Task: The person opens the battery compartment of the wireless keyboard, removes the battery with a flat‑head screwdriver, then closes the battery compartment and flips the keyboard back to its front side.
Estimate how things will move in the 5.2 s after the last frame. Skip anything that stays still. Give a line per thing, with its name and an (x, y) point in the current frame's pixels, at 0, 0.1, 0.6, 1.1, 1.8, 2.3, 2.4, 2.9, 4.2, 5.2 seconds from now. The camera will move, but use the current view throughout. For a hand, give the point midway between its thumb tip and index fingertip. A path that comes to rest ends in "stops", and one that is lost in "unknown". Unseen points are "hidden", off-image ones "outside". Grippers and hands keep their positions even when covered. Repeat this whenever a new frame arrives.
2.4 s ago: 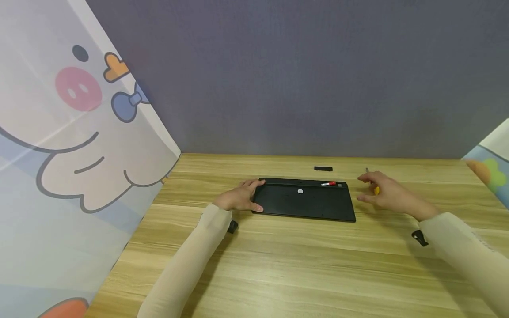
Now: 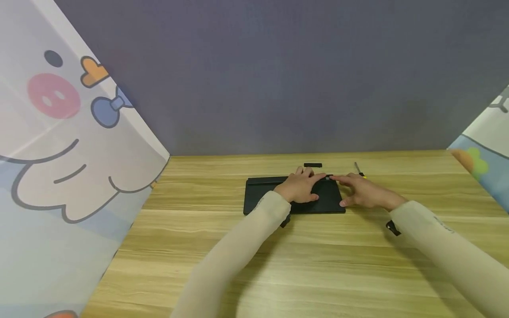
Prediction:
small red and black battery: hidden hidden hidden hidden (320, 178) (318, 176) (318, 176) (317, 177) (274, 159) (244, 165)
left hand: (326, 187) (327, 187) (326, 187) (327, 185) (328, 183) (326, 184) (326, 183) (323, 182) (279, 160) (247, 168)

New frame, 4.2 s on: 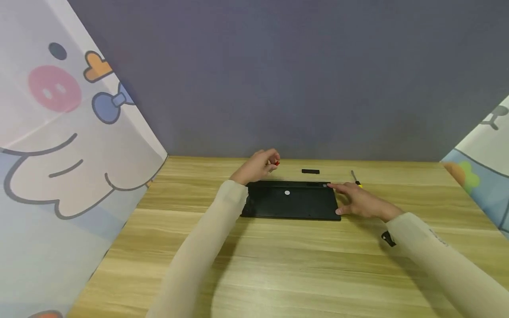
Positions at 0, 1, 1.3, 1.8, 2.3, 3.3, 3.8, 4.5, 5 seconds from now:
small red and black battery: (274, 163) (244, 168) (244, 169) stops
left hand: (279, 165) (246, 171) (245, 172) (243, 170) (242, 167) (248, 201) stops
right hand: (336, 201) (336, 200) (336, 200) (335, 200) (336, 201) (335, 202) (334, 201) (326, 176) (315, 171)

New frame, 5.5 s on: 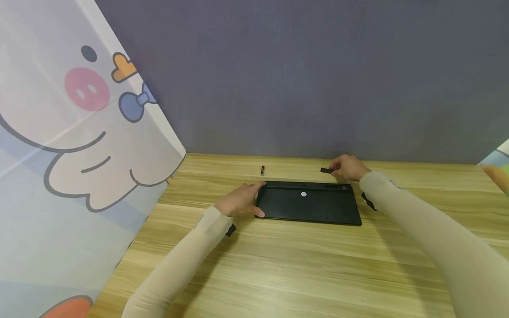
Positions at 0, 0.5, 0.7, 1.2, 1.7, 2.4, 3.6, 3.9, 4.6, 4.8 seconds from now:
black battery compartment cover: (329, 170) (331, 171) (331, 169) (334, 184) stops
right hand: (334, 173) (337, 173) (338, 172) (341, 185) (341, 188) (342, 188) (341, 190) (341, 190) (316, 191) (307, 197)

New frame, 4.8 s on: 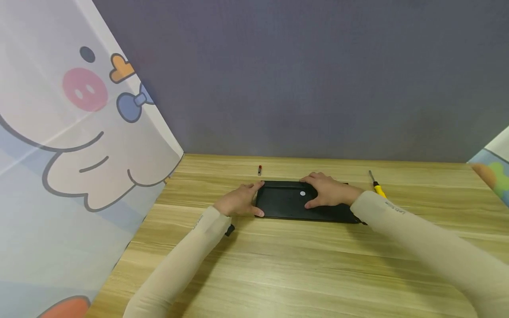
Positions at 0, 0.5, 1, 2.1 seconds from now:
right hand: (303, 195) (285, 203) (283, 203) unknown

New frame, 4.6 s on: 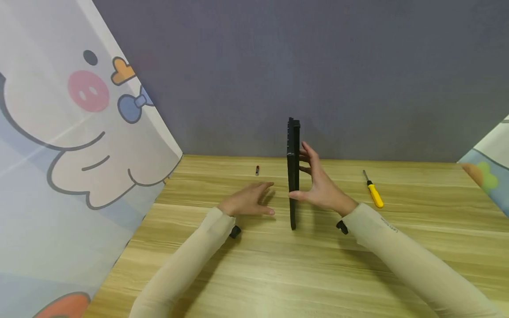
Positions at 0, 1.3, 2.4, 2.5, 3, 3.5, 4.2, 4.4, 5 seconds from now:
black wireless keyboard: (293, 171) (305, 172) (312, 173) (313, 173) (307, 174) (307, 177) (305, 185) (306, 186) (309, 193)
left hand: (273, 199) (297, 198) (297, 199) (296, 199) (279, 194) (274, 194) stops
right hand: (295, 167) (317, 151) (329, 149) (330, 149) (335, 161) (341, 165) (345, 179) (346, 183) (348, 196)

